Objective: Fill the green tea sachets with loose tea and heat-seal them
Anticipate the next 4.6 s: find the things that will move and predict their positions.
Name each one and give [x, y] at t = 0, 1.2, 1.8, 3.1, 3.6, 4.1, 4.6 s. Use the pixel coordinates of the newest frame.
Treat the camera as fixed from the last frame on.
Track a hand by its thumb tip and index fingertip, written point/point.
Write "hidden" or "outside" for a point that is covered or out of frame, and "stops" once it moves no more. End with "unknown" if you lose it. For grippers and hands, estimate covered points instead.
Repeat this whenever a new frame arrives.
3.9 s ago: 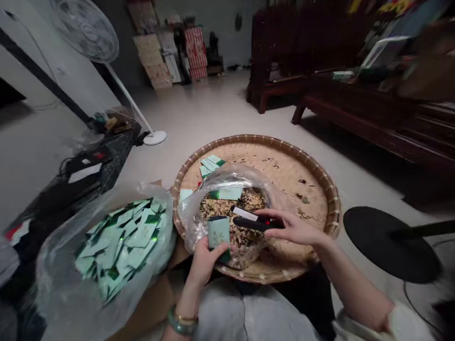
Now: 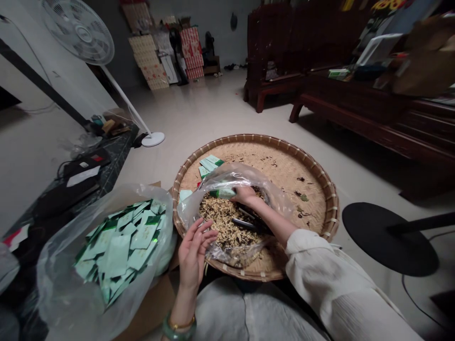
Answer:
green tea sachet: [225, 192] [230, 240] [229, 237] [229, 237] [214, 233] stops
left hand: [202, 232]/[202, 220] [228, 237]/[226, 250] [227, 238]/[231, 242] [222, 243]/[226, 226] [214, 238]/[212, 222] stops
right hand: [231, 200]/[233, 193] [238, 227]/[229, 221] [240, 230]/[238, 231] [239, 232]/[228, 239] [249, 221]/[240, 212] [255, 236]/[241, 219] [237, 227]/[226, 204]

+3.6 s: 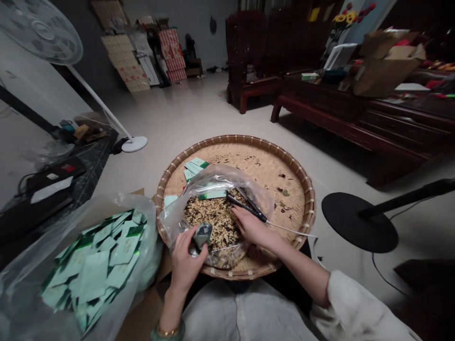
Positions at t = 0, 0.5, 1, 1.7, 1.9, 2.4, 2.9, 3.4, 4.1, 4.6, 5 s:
green tea sachet: [201, 238] [199, 238] [199, 237] [200, 238] [201, 236] [213, 227] [213, 231] [214, 233] [213, 233] [214, 233] [210, 234]
left hand: [202, 242]/[199, 227] [201, 241]/[197, 226] [200, 242]/[197, 228] [201, 243]/[197, 228] [203, 242]/[199, 227] [212, 233]/[209, 219] [215, 236]/[211, 221] [221, 236]/[211, 220] [219, 236]/[211, 220] [219, 237]/[210, 219] [216, 235]/[209, 222]
right hand: [237, 221]/[227, 213] [243, 235]/[229, 220] [226, 228]/[213, 206] [220, 230]/[213, 223] [225, 228]/[217, 223] [224, 214]/[219, 206] [224, 225]/[213, 223] [221, 226]/[210, 224] [223, 225]/[210, 222] [226, 213]/[212, 211] [233, 219]/[234, 218]

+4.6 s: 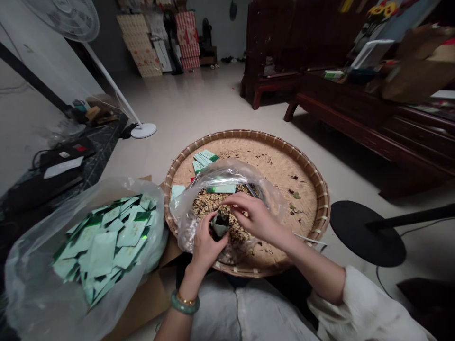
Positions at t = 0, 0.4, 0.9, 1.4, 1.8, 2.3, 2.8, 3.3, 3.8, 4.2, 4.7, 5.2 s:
black handheld heat sealer: [255, 195] [255, 195] [255, 195] [255, 195] [255, 195] [255, 195] [255, 195] [255, 195] [255, 195] [255, 195] [252, 200] [252, 205]
green tea sachet: [219, 226] [215, 227] [215, 229] [215, 228] [215, 227] [216, 228] [216, 232] [226, 224] [229, 232] [223, 227] [218, 220] [218, 222]
left hand: [223, 231]/[217, 213] [221, 229]/[215, 215] [220, 230]/[215, 215] [220, 229]/[215, 214] [220, 230]/[214, 214] [220, 231]/[216, 216] [220, 236]/[216, 217] [224, 240]/[224, 227] [230, 240]/[230, 226] [232, 232]/[228, 227] [229, 226]/[224, 225] [229, 226]/[223, 226]
right hand: [234, 209]/[221, 205] [238, 215]/[239, 214] [238, 210]/[233, 210] [222, 222]/[215, 220] [226, 227]/[220, 213] [233, 217]/[230, 216] [226, 234]/[228, 237] [233, 214]/[232, 205] [219, 209]/[234, 215] [218, 219]/[228, 219] [250, 207]/[248, 189] [249, 213]/[243, 198]

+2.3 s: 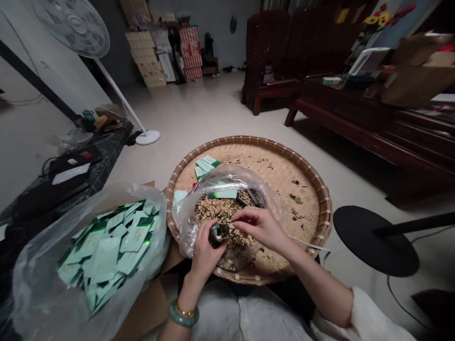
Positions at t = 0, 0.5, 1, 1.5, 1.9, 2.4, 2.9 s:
green tea sachet: [218, 234] [218, 238] [228, 230] [231, 238] [225, 233] [220, 225] [220, 228]
left hand: [222, 237]/[218, 221] [222, 242]/[218, 223] [227, 246]/[226, 233] [233, 246]/[232, 232] [234, 237]/[230, 233] [232, 232]/[226, 230] [231, 232]/[226, 232]
right hand: [235, 222]/[232, 222] [229, 240]/[230, 243] [235, 219]/[234, 211] [221, 214]/[236, 221] [220, 225]/[230, 225] [253, 212]/[251, 195] [251, 218]/[245, 203]

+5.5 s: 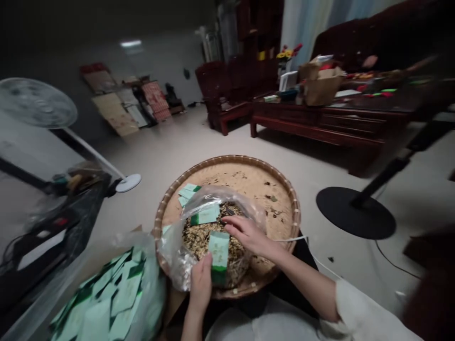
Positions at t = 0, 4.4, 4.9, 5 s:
black handheld heat sealer: [231, 217] hidden [265, 215] [255, 216]

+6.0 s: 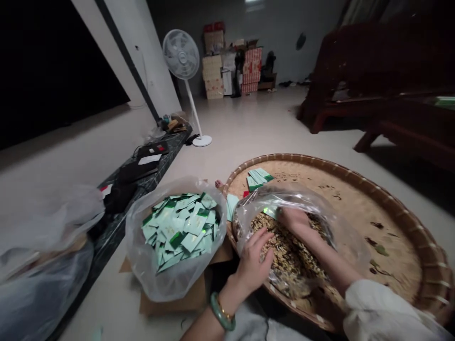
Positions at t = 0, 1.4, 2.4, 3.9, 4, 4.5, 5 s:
green tea sachet: [272, 210] [301, 249] [299, 254] [266, 232] [266, 232] [266, 233] [273, 232]
left hand: [270, 251]/[276, 237] [298, 253]/[300, 263] [285, 244]/[286, 240] [269, 238]/[260, 225] [269, 238]/[260, 224] [270, 240]/[261, 225] [274, 239]/[268, 223]
right hand: [279, 215]/[282, 212] [310, 244]/[309, 245] [313, 248]/[294, 255] [281, 251]/[272, 226] [282, 252]/[273, 224] [278, 248]/[270, 236] [295, 233]/[288, 229]

